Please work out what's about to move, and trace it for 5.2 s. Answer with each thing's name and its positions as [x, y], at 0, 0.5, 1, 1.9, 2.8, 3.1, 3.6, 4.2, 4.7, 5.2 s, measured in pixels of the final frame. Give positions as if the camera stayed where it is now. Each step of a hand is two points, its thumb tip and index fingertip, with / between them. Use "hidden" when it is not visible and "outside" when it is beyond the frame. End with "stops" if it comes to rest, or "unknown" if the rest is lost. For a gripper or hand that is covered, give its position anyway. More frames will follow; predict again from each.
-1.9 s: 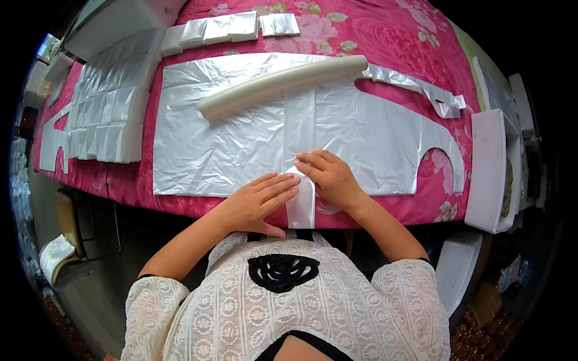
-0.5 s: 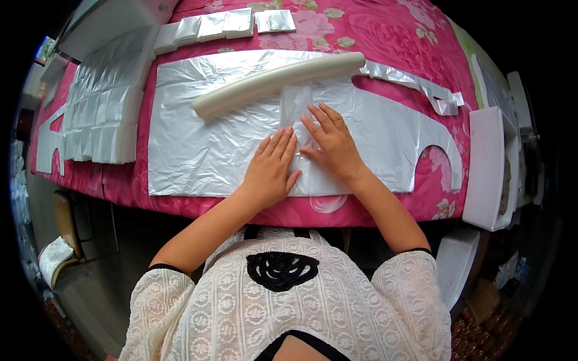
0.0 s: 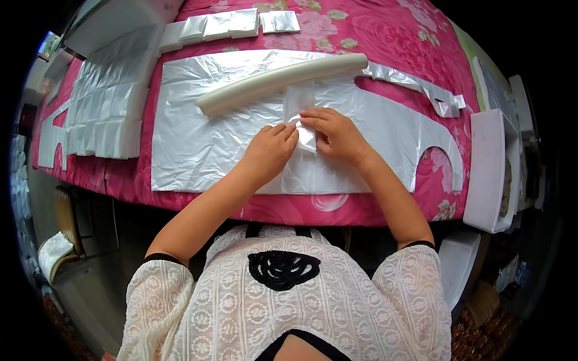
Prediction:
white plastic tube: [282, 79] [282, 79] [282, 79] [282, 79] [282, 79] [282, 79] [296, 122] [332, 135] stops
white plastic apron: [301, 126] [294, 162] [291, 141] [287, 148] [283, 27] [291, 26] [289, 22] stops
white plastic apron: [253, 131] [253, 131] [253, 131] [253, 131] [253, 131] [253, 131] [253, 131] [353, 133] [387, 134] [284, 133]
left hand: [286, 153]/[298, 131] [280, 185]/[288, 164] [282, 149]/[260, 113] [266, 188]/[267, 169] [223, 187]/[219, 163] [228, 187]/[226, 163] [295, 168]/[284, 123] [336, 168]/[336, 122] [347, 156]/[344, 140] [199, 130]/[201, 130]
right hand: [319, 136]/[304, 122] [312, 167]/[304, 161] [301, 144]/[310, 151] [284, 150]/[284, 122] [293, 33]/[294, 35] [298, 28]/[313, 25] [314, 158]/[322, 135] [446, 154]/[448, 149] [352, 171]/[358, 160] [324, 219]/[342, 212]

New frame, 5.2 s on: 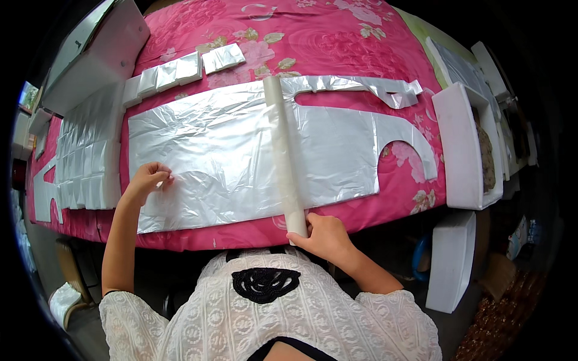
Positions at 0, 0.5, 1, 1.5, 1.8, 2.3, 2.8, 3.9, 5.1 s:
white plastic tube: [285, 155] [295, 155] [289, 156] [290, 155] [290, 155] [290, 155] [283, 157] [147, 189] [217, 200]
white plastic apron: [244, 162] [249, 160] [242, 152] [243, 146] [240, 142] [209, 148] [208, 161] [136, 174] [219, 184]
left hand: [167, 174]/[169, 174] [179, 158]/[180, 142] [279, 178]/[275, 145] [280, 179]/[275, 146] [282, 180]/[276, 147] [282, 191]/[276, 156] [189, 236]/[175, 211] [174, 256]/[166, 241] [198, 253]/[216, 253]
right hand: [291, 236]/[309, 226] [305, 236]/[320, 232] [298, 196]/[310, 199] [358, 65]/[345, 61] [375, 35]/[369, 29] [153, 212]/[140, 175] [285, 205]/[271, 176] [133, 192]/[140, 155] [229, 114]/[236, 109]

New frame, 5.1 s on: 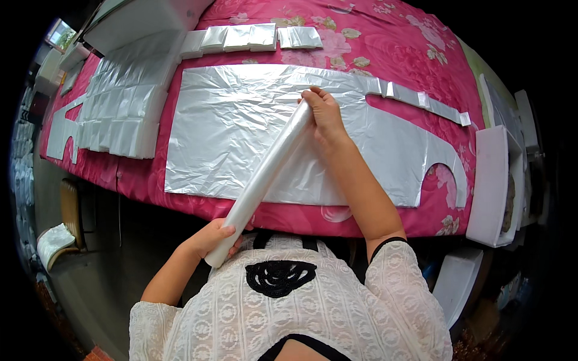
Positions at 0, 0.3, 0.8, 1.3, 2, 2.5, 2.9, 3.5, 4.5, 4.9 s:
white plastic tube: [266, 176] [266, 180] [237, 228] [306, 165] [311, 160] [332, 162] [289, 97] stops
white plastic apron: [275, 161] [275, 165] [343, 128] [302, 140] [303, 138] [304, 143] [301, 150] [300, 157] [305, 137] [305, 138]
left hand: [233, 226]/[248, 230] [238, 236]/[250, 235] [203, 274]/[211, 264] [269, 187]/[277, 158] [299, 237]/[302, 195] [295, 233]/[306, 192] [296, 237]/[312, 204] [279, 230]/[296, 217] [300, 186]/[301, 150] [294, 171]/[301, 142]
right hand: [300, 93]/[305, 91] [308, 109]/[309, 114] [391, 84]/[390, 88] [332, 83]/[332, 86] [317, 169]/[311, 144] [345, 169]/[336, 147] [297, 106]/[280, 89] [316, 195]/[299, 175] [314, 152]/[322, 132] [319, 155]/[306, 133]

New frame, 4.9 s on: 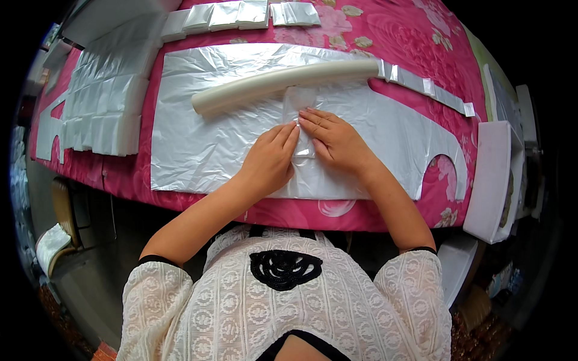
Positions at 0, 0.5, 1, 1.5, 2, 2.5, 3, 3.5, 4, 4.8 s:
white plastic tube: [284, 79] [284, 79] [284, 79] [284, 79] [284, 79] [284, 79] [284, 79] [303, 104] [333, 141] [346, 142]
white plastic apron: [302, 126] [295, 171] [294, 140] [297, 146] [290, 143] [242, 210] [310, 17] [307, 12] stops
white plastic apron: [253, 126] [253, 126] [253, 126] [253, 126] [253, 126] [253, 126] [253, 126] [253, 126] [359, 136] [374, 142]
left hand: [289, 161]/[296, 129] [278, 197]/[291, 173] [280, 150]/[260, 118] [315, 173]/[294, 122] [265, 198]/[268, 183] [234, 221]/[233, 214] [234, 206]/[232, 190] [259, 186]/[260, 160] [333, 169]/[341, 122] [335, 154]/[336, 161]
right hand: [316, 143]/[301, 119] [312, 179]/[300, 172] [303, 139]/[312, 154] [303, 137]/[313, 154] [272, 150]/[270, 115] [245, 207]/[247, 200] [315, 16]/[324, 17] [337, 126]/[340, 102] [412, 141]/[418, 125] [330, 196]/[344, 182]

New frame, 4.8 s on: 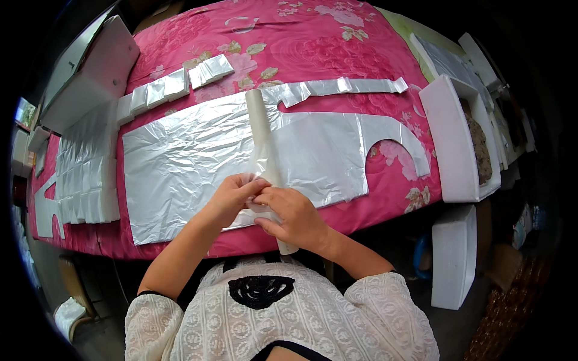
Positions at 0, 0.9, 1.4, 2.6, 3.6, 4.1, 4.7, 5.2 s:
white plastic tube: [268, 167] [286, 168] [284, 173] [285, 172] [243, 179] [173, 197] [144, 189] [158, 170]
white plastic apron: [284, 158] [231, 167] [228, 160] [220, 145] [152, 184] [132, 190] [105, 192] [123, 174]
left hand: [260, 180]/[267, 186] [234, 187]/[239, 158] [275, 190]/[268, 159] [277, 191]/[269, 160] [161, 241]/[154, 219] [160, 271]/[155, 256] [154, 273]/[174, 252] [171, 269]/[187, 248]
right hand: [260, 217]/[266, 201] [292, 239]/[306, 239] [277, 148]/[286, 155] [252, 74]/[251, 37] [220, 245]/[203, 229] [172, 217]/[153, 206] [121, 198]/[130, 192] [162, 213]/[156, 193]

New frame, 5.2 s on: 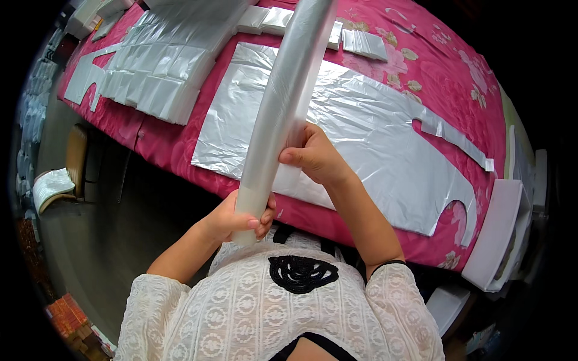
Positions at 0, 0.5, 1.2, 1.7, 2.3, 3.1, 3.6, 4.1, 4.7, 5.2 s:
white plastic tube: [283, 104] [311, 106] [281, 180] [256, 208] [342, 155] [372, 140] [352, 174] [362, 94] stops
white plastic apron: [288, 90] [319, 91] [298, 162] [357, 142] [345, 133] [333, 151] [333, 150] [331, 153] [331, 164] [339, 136]
left hand: [255, 224]/[275, 204] [255, 181]/[292, 182] [258, 222]/[254, 220] [231, 242]/[233, 231] [325, 168]/[336, 147] [322, 235]/[334, 192] [318, 240]/[332, 201] [297, 234]/[319, 216] [304, 205]/[323, 189] [322, 152]/[319, 126]
right hand: [279, 157]/[270, 127] [280, 177]/[278, 162] [336, 115]/[335, 119] [411, 107]/[409, 110] [378, 94]/[377, 97] [376, 156]/[381, 132] [359, 188]/[357, 165] [369, 109]/[365, 85] [336, 194]/[330, 176] [344, 156]/[343, 163]

